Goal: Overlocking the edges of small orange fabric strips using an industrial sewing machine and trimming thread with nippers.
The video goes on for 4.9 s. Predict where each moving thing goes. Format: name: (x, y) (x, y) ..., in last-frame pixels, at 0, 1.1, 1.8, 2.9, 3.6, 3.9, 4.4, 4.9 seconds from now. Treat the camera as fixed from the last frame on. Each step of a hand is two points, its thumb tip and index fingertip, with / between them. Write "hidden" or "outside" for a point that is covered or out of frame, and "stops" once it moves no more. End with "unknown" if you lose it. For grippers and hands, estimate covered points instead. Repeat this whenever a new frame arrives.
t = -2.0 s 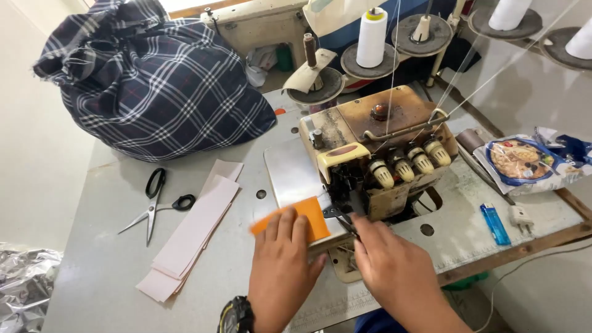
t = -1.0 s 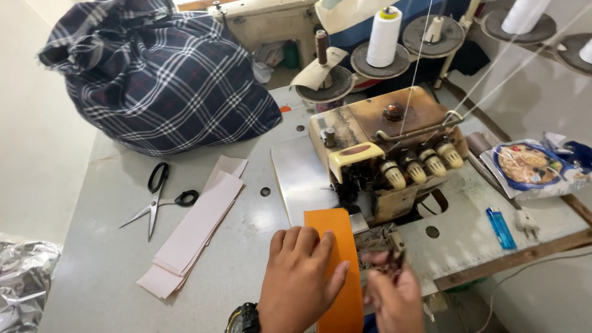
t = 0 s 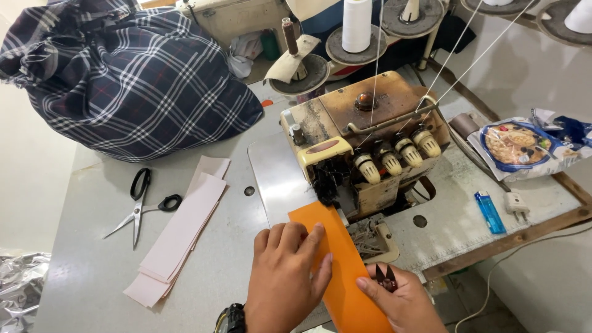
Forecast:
dark red thread nippers: (386, 278) (372, 242) (349, 231) (326, 252) (311, 281) (336, 281) (358, 270) (386, 300)
orange fabric strip with pale backing: (339, 268) (283, 166) (280, 227) (149, 208) (234, 238) stops
orange fabric strip with pale backing: (183, 228) (183, 228) (183, 228) (183, 228) (191, 222) (168, 215) (316, 264) (338, 274)
left hand: (330, 258)/(319, 229) (305, 205)/(305, 200) (316, 264)/(289, 241) (143, 177)/(146, 189) (213, 198)/(191, 187) (160, 186)/(160, 189) (310, 312)/(309, 313) (339, 264)/(321, 233)
right hand: (361, 278)/(353, 277) (347, 244)/(341, 248) (351, 242)/(353, 219) (324, 266)/(322, 233) (307, 291)/(301, 263) (333, 298)/(327, 271) (329, 279)/(320, 279) (358, 296)/(382, 309)

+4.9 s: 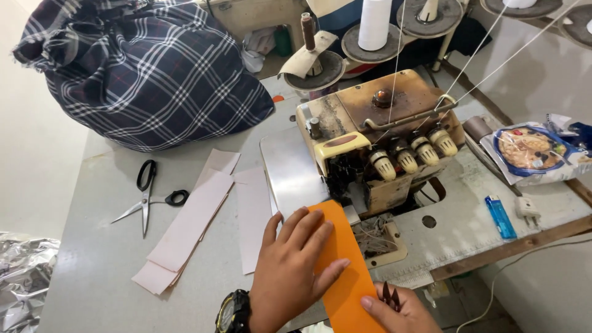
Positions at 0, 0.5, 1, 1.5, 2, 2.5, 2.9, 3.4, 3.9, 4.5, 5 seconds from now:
dark red thread nippers: (390, 298) (390, 292) (384, 280) (365, 239) (363, 253) (349, 224) (318, 206) (393, 255) (396, 284) (389, 271) (392, 277)
orange fabric strip with pale backing: (344, 270) (346, 265) (338, 255) (311, 192) (297, 169) (281, 205) (293, 234) (330, 242) (348, 272) (350, 269) (347, 265)
left hand: (347, 259)/(330, 227) (348, 249)/(331, 219) (348, 250)/(333, 224) (345, 244)/(335, 228) (324, 201)/(318, 181) (337, 242)/(308, 213) (310, 244)/(311, 236) (348, 254)/(326, 225) (344, 248)/(325, 220) (348, 251)/(334, 219) (347, 244)/(333, 211)
right hand: (363, 293)/(387, 306) (364, 287)/(377, 304) (360, 273)/(362, 288) (344, 236)/(343, 253) (354, 257)/(354, 243) (352, 237)/(350, 215) (331, 215)/(334, 219) (367, 257)/(370, 242) (365, 283)/(366, 292) (364, 270)/(368, 281) (362, 276)/(359, 282)

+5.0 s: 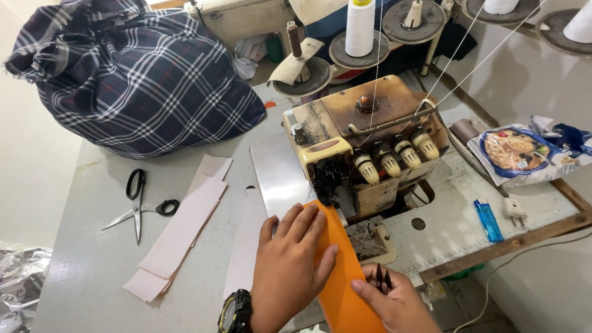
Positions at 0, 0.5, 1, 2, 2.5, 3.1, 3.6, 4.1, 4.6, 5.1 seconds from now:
dark red thread nippers: (383, 279) (374, 261) (363, 238) (350, 240) (317, 215) (311, 216) (311, 213) (344, 265) (350, 269) (356, 276)
orange fabric strip with pale backing: (339, 268) (323, 245) (301, 195) (273, 225) (290, 240) (290, 244) (286, 246) (257, 252) (226, 272) (221, 280)
left hand: (336, 246)/(322, 214) (336, 249)/(326, 220) (333, 242)/(323, 221) (316, 247)/(281, 240) (298, 255)/(287, 240) (296, 263)/(285, 242) (292, 258)/(281, 239) (282, 257)/(259, 229) (274, 244)/(232, 214) (213, 209)/(203, 210)
right hand: (354, 279)/(351, 285) (349, 258)/(344, 269) (338, 235)/(333, 249) (346, 252)/(349, 228) (327, 228)/(325, 217) (320, 226)/(317, 217) (319, 220)/(316, 214) (335, 268)/(336, 247) (337, 279)/(340, 251) (342, 283)/(343, 252)

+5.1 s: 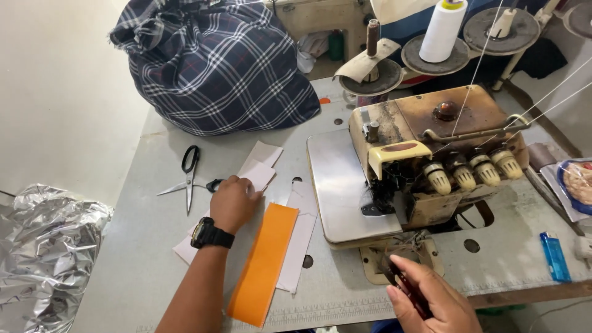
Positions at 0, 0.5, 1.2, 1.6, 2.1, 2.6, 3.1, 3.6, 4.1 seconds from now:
dark red thread nippers: (404, 285) (397, 285) (398, 303) (420, 298) (425, 296) (415, 260) (412, 247) (409, 252) (404, 242)
orange fabric strip with pale backing: (236, 203) (238, 197) (356, 272) (393, 281) (394, 272) (376, 233) (367, 189) (348, 158) (333, 219)
left hand: (259, 193)/(250, 193) (258, 170)/(259, 176) (320, 214)/(318, 228) (384, 249)/(384, 238) (383, 243)/(385, 226) (381, 245)/(384, 232) (379, 241)/(381, 233) (349, 182)/(355, 182) (367, 251)/(335, 230)
right hand: (388, 288)/(392, 258) (388, 288)/(386, 260) (368, 288)/(362, 294) (391, 287)/(392, 300) (398, 284)/(391, 293) (390, 251)/(380, 252) (385, 235)/(381, 260) (393, 245)/(391, 265) (403, 255)/(401, 225)

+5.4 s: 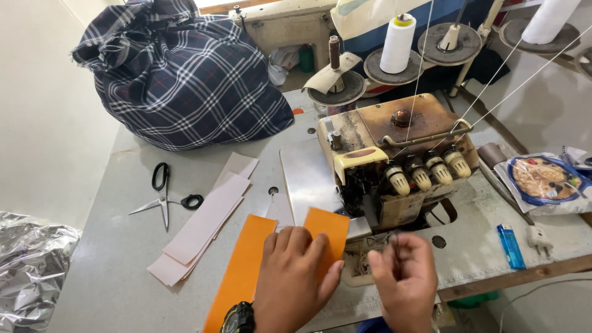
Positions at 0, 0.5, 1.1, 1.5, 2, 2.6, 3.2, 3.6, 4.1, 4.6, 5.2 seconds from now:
dark red thread nippers: (395, 258) (383, 293) (389, 293) (375, 253) (384, 255) (372, 237) (337, 210) (367, 232) (366, 261) (360, 284) (375, 286)
orange fabric strip with pale backing: (322, 245) (359, 276) (358, 263) (339, 210) (319, 166) (310, 228) (304, 232) (245, 239) (243, 237) (240, 263) (246, 261)
left hand: (342, 262)/(322, 246) (356, 262)/(344, 234) (352, 256)/(347, 231) (348, 252)/(347, 236) (325, 197)/(325, 197) (340, 260)/(314, 242) (316, 239)/(312, 241) (215, 235)/(211, 238) (239, 229)/(242, 212) (307, 249)/(278, 219) (235, 176)/(234, 186)
right hand: (373, 254)/(390, 242) (367, 290)/(364, 298) (371, 289)/(364, 289) (359, 249)/(349, 244) (371, 254)/(366, 253) (372, 248)/(376, 229) (346, 222)/(350, 222) (358, 235)/(365, 214) (356, 271)/(363, 245) (346, 290)/(351, 261) (364, 288)/(367, 271)

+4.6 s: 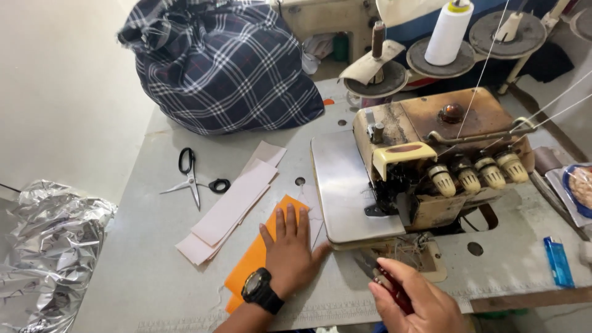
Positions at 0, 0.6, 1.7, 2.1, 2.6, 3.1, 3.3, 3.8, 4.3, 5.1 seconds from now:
dark red thread nippers: (388, 282) (403, 287) (425, 285) (422, 279) (425, 293) (410, 251) (411, 253) (417, 262) (383, 219) (387, 209)
orange fabric strip with pale backing: (234, 203) (240, 200) (462, 274) (457, 267) (436, 256) (421, 188) (413, 166) (386, 154) (373, 235) (376, 237)
left hand: (332, 240)/(303, 208) (262, 161)/(261, 171) (393, 246)/(388, 227) (393, 250)/(388, 233) (390, 250)/(386, 228) (389, 244)/(385, 233) (386, 235)/(384, 228) (363, 202)/(353, 189) (355, 246)/(352, 238) (358, 245)/(352, 243)
right hand: (374, 287)/(380, 258) (392, 287)/(395, 270) (397, 275)/(392, 281) (396, 269)/(388, 275) (400, 282)/(395, 294) (389, 243)/(377, 251) (389, 244)/(379, 257) (408, 266)/(407, 246) (391, 235)/(392, 218) (388, 220)/(388, 205)

